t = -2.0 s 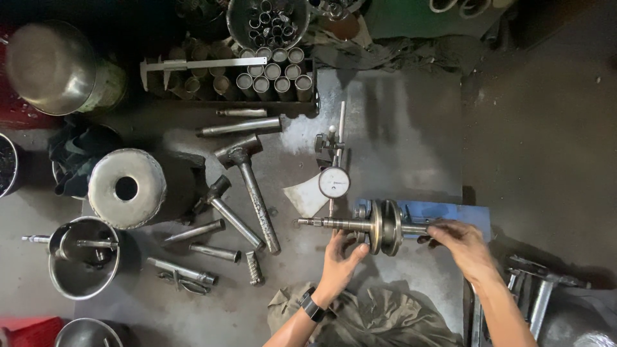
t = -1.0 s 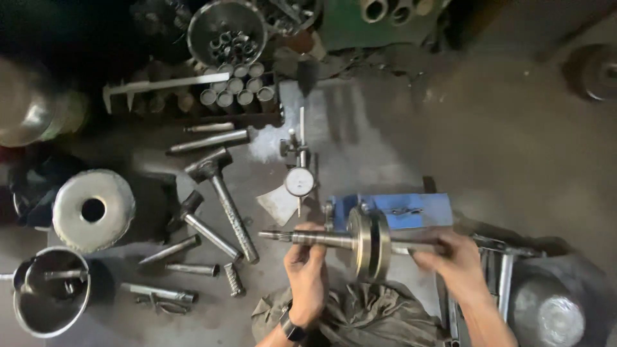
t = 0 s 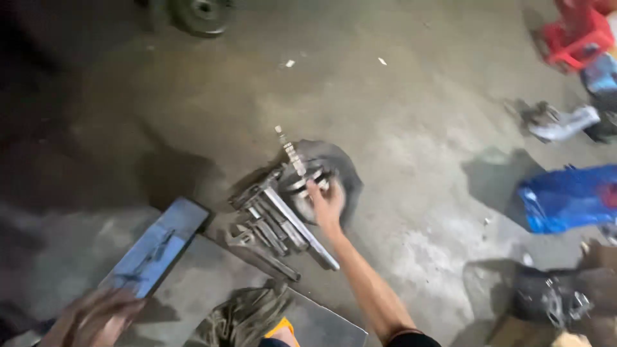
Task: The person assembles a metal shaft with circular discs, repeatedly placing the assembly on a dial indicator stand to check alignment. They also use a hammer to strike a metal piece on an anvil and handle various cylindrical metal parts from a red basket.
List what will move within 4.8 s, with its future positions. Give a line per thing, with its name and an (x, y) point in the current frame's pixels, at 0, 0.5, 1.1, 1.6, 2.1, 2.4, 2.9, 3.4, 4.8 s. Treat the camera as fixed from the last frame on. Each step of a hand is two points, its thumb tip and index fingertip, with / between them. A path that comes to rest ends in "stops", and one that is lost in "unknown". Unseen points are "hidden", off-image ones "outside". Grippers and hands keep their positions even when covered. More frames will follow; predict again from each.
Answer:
steel crankshaft with round discs: (310, 188) (396, 140) (233, 249) (141, 329) (145, 321) (147, 316) (161, 306) (160, 306) (144, 308)
left hand: (117, 303)/(109, 276) (123, 321)/(124, 302) (153, 327)/(151, 307) outside outside outside outside/(112, 344) outside/(117, 341) outside
right hand: (312, 181)/(318, 175) (383, 146)/(402, 132) (231, 276)/(214, 203) (161, 313)/(150, 294) (156, 310)/(145, 295) (161, 303)/(147, 284) (187, 261)/(197, 266) (193, 270)/(190, 261) (170, 272)/(171, 269)

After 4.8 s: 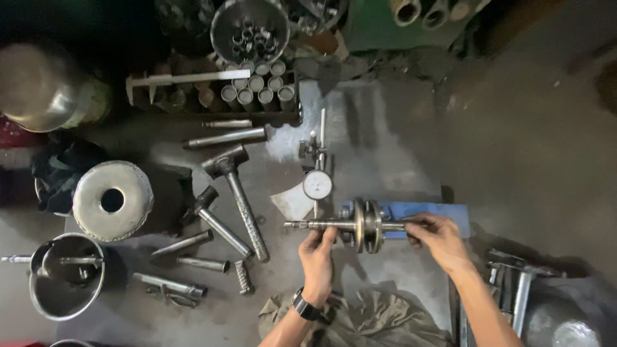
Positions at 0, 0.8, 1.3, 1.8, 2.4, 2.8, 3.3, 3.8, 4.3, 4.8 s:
steel crankshaft with round discs: (366, 226) (357, 248) (180, 323) outside outside outside outside stops
steel crankshaft with round discs: (55, 261) (55, 261) (55, 261) (55, 261) (55, 261) (55, 261) (55, 261) (76, 254) (6, 322) (297, 249)
left hand: (330, 231)/(334, 233) (314, 202)/(334, 200) (182, 322)/(164, 325) outside outside outside (58, 341)/(25, 344) (82, 254)/(56, 254) (38, 323)/outside (208, 322)/(187, 241)
right hand: (410, 229)/(407, 225) (381, 248)/(389, 239) outside/(127, 322) (162, 326)/(148, 293) (185, 294)/(185, 266) (196, 292)/(199, 263) (179, 290)/(187, 264) (199, 250)/(212, 221) (137, 333)/(140, 277) (332, 303)/(364, 302)

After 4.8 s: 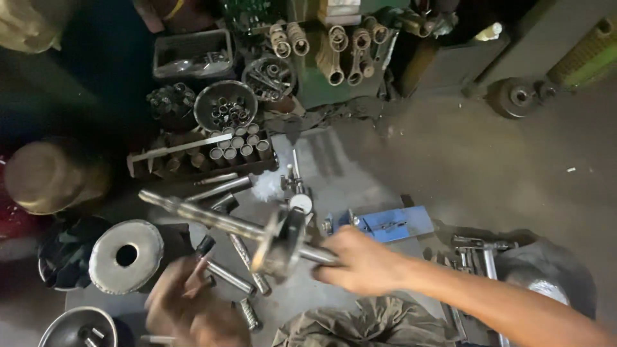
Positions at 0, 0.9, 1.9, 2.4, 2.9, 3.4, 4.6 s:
steel crankshaft with round discs: (282, 241) (317, 266) (345, 250) (341, 251) (342, 247) (340, 253) (334, 249)
left hand: (221, 293)/(196, 244) (295, 234)/(314, 229) (317, 262)/(315, 255) (317, 261)/(317, 260) (317, 257)/(317, 256) (325, 266)/(316, 249) (322, 266)/(315, 252)
right hand: (317, 278)/(343, 274) (384, 251)/(363, 238) (384, 250)/(379, 234) (377, 250)/(373, 237) (375, 246)/(372, 234) (375, 251)/(380, 237) (368, 250)/(364, 233)

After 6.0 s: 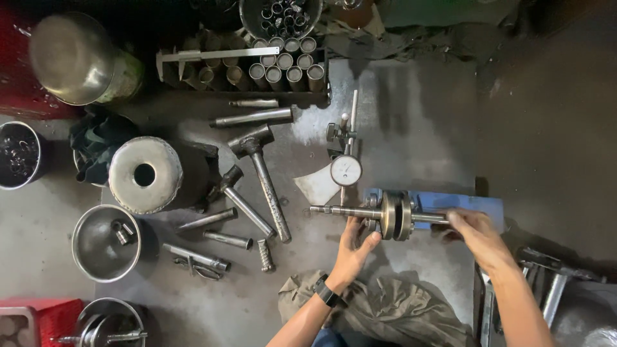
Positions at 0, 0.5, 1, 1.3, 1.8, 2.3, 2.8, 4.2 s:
steel crankshaft with round discs: (395, 215) (400, 219) (406, 224) (406, 225) (402, 219) stops
left hand: (378, 234)/(367, 206) (330, 188)/(319, 165) (342, 154)/(337, 122) (343, 153)/(336, 122) (337, 163)/(321, 145) (329, 148)/(340, 153) (347, 145)/(355, 148) (348, 146)/(358, 152)
right hand: (446, 216)/(438, 220) (443, 225)/(437, 219) (463, 217)/(446, 223) (463, 219)/(446, 224) (466, 208)/(448, 213) (459, 210)/(446, 214) (449, 218)/(444, 221) (450, 221)/(445, 222)

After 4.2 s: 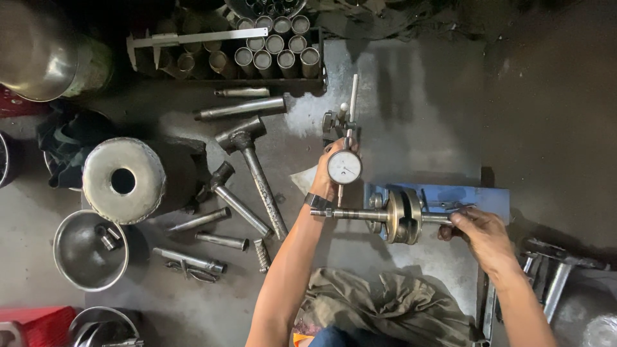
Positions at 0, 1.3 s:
left hand: (342, 140)/(352, 145) (333, 142)/(326, 108)
right hand: (451, 218)/(446, 219) (465, 212)/(447, 225)

